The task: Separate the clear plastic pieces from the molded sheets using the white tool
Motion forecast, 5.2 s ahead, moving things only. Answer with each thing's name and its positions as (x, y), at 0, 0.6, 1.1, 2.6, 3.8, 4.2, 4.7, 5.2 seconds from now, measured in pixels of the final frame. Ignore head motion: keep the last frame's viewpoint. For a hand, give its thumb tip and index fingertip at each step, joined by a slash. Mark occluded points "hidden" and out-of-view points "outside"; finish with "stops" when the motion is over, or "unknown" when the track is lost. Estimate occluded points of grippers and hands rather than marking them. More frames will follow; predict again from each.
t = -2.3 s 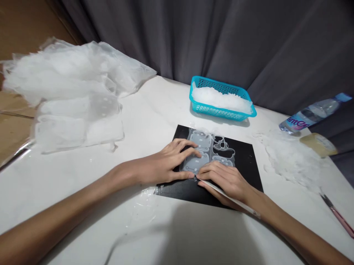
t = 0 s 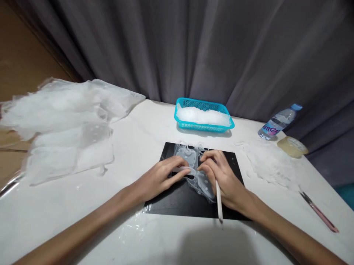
white flat tool: (219, 200) (199, 200) (220, 167) (196, 198) (197, 193) (192, 197) (193, 196) (202, 200)
clear square plastic piece: (194, 177) (193, 173) (194, 179) (166, 158) (170, 186) (168, 188) (170, 182) (176, 182)
clear square plastic piece: (207, 189) (212, 180) (215, 174) (201, 199) (202, 203) (202, 203) (202, 203) hidden
clear molded plastic sheet: (195, 162) (195, 158) (203, 162) (194, 168) (196, 161) (197, 160) (194, 161) (196, 158)
left hand: (189, 172)/(188, 173) (191, 176)/(193, 175) (185, 188)/(190, 192) (169, 146)/(168, 152) (184, 178)/(178, 176) (181, 177)/(178, 181) (180, 165)/(176, 171) (187, 168)/(182, 174)
right hand: (204, 167)/(198, 172) (201, 178)/(196, 180) (217, 158)/(216, 162) (201, 173)/(199, 181) (185, 180)/(181, 180) (185, 181)/(184, 183) (191, 173)/(188, 175) (189, 181)/(188, 180)

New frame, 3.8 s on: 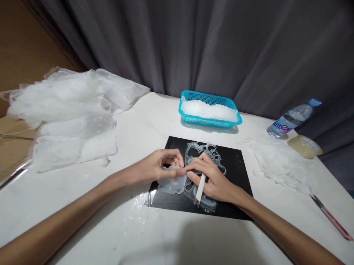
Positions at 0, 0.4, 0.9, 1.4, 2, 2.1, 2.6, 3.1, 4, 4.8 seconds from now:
white flat tool: (200, 189) (194, 193) (196, 192) (205, 197) (212, 195) (211, 196) (210, 193) (206, 194) (203, 194) (209, 193)
clear square plastic piece: (172, 181) (170, 183) (173, 177) (179, 177) (184, 175) (185, 174) (189, 176) (188, 176) (188, 176) (186, 174)
left hand: (187, 174)/(181, 171) (184, 172)/(181, 176) (183, 159)/(178, 166) (190, 163)/(185, 170) (189, 159)/(185, 165) (188, 159)/(184, 163) (194, 166)/(190, 172) stops
right hand: (188, 175)/(184, 175) (188, 176)/(187, 178) (194, 169)/(191, 171) (192, 177)/(191, 175) (200, 172)/(194, 163) (201, 172)/(196, 161) (202, 169)/(198, 159) (201, 169)/(196, 161) (200, 168)/(195, 162) (200, 169)/(198, 158)

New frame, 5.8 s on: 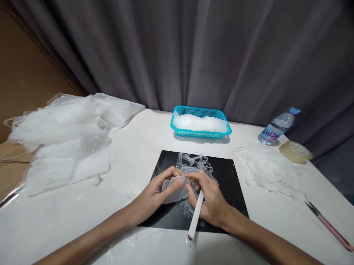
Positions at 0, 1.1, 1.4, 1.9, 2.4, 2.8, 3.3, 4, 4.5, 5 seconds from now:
white flat tool: (196, 214) (195, 214) (195, 215) (195, 216) (196, 216) (198, 216) (199, 216) (197, 216) (200, 218) (203, 221)
left hand: (184, 179)/(183, 186) (182, 175)/(181, 183) (181, 174)/(181, 184) (187, 185)/(181, 184) (185, 181)/(180, 184) (183, 179)/(177, 181) (181, 172)/(176, 176) (182, 174)/(178, 178) (185, 182)/(183, 184) (189, 190)/(183, 194)
right hand: (189, 187)/(184, 177) (189, 187)/(185, 173) (189, 187)/(185, 174) (191, 188)/(185, 176) (188, 186)/(185, 175) (189, 186)/(186, 182) (189, 185)/(185, 185) (189, 186)/(186, 188) (189, 188)/(189, 195) (193, 190)/(191, 194)

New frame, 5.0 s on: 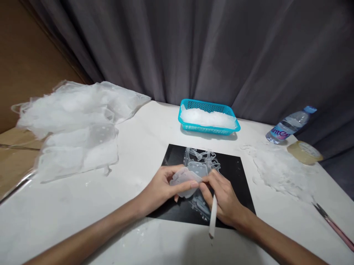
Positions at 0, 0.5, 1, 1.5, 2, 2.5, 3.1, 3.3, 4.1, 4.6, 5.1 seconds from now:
white flat tool: (213, 215) (226, 223) (218, 216) (218, 202) (211, 212) (198, 230) (216, 219) (221, 216) (261, 200) (248, 205) (245, 206)
clear square plastic piece: (185, 183) (198, 195) (193, 191) (191, 190) (183, 181) (179, 169) (182, 119) (194, 90) hidden hidden hidden
clear square plastic piece: hidden hidden hidden (211, 198) (211, 198) (211, 198) (211, 198) (211, 198) (215, 189) (216, 177) (216, 177)
left hand: (201, 184)/(193, 187) (207, 186)/(204, 200) (202, 182)/(199, 190) (200, 182)/(197, 187) (189, 171)/(186, 174) (183, 154)/(182, 156) (185, 113)/(182, 113) (197, 87)/(196, 88) (204, 199)/(209, 159) (206, 205)/(212, 194) (204, 208)/(213, 195)
right hand: (203, 184)/(201, 188) (212, 186)/(208, 190) (209, 180)/(202, 181) (205, 178)/(204, 177) (198, 188)/(198, 185) (188, 206)/(189, 202) (211, 204)/(210, 207) (210, 199)/(210, 203) (246, 185)/(229, 188) (224, 193)/(222, 193) (219, 196)/(219, 197)

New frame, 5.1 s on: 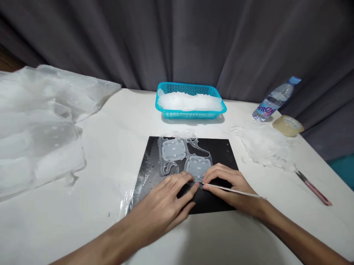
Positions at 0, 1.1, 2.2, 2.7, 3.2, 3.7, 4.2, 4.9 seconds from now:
white flat tool: (232, 191) (237, 209) (239, 209) (235, 218) (247, 171) (254, 200) (220, 215) (223, 231)
clear square plastic piece: (198, 168) (198, 168) (198, 168) (198, 168) (195, 159) (192, 174) (192, 176) (194, 180)
clear molded plastic sheet: (184, 155) (184, 155) (184, 155) (184, 155) (195, 151) (189, 153) (188, 153) (188, 156)
left hand: (191, 202)/(200, 186) (190, 202)/(202, 185) (190, 203)/(202, 185) (191, 201)/(202, 186) (191, 196)/(199, 187) (186, 178)/(193, 178) (183, 181)/(193, 181) (186, 187)/(195, 185)
right hand: (206, 186)/(206, 187) (210, 189)/(209, 192) (210, 189)/(210, 192) (207, 191)/(198, 180) (219, 155)/(212, 150) (215, 183)/(208, 173) (211, 182)/(204, 169) (207, 194)/(201, 187)

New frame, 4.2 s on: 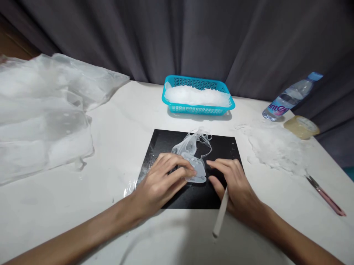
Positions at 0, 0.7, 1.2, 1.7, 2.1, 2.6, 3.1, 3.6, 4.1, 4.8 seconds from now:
white flat tool: (221, 211) (223, 227) (226, 229) (229, 224) (229, 217) (226, 217) (222, 218) (216, 216) (214, 217) (212, 214)
clear square plastic piece: (194, 170) (196, 175) (196, 177) (201, 192) (199, 189) (192, 179) (187, 181) (188, 183) (172, 161) (184, 168)
clear molded plastic sheet: (191, 147) (191, 150) (191, 152) (195, 161) (199, 159) (201, 157) (200, 158) (198, 160) (194, 166) (203, 158)
left hand: (185, 174)/(196, 176) (188, 181)/(197, 180) (191, 185)/(198, 183) (201, 187)/(204, 186) (199, 182)/(200, 175) (193, 172)/(191, 159) (199, 175)/(195, 179) (201, 177)/(196, 182) (182, 150)/(177, 158) (192, 163)/(186, 162)
right hand: (213, 178)/(207, 165) (208, 189)/(203, 182) (212, 190)/(205, 183) (213, 182)/(210, 180) (208, 182)/(209, 171) (212, 179)/(206, 170) (210, 180)/(201, 175) (207, 179)/(202, 179) (212, 177)/(207, 180) (197, 186)/(200, 179)

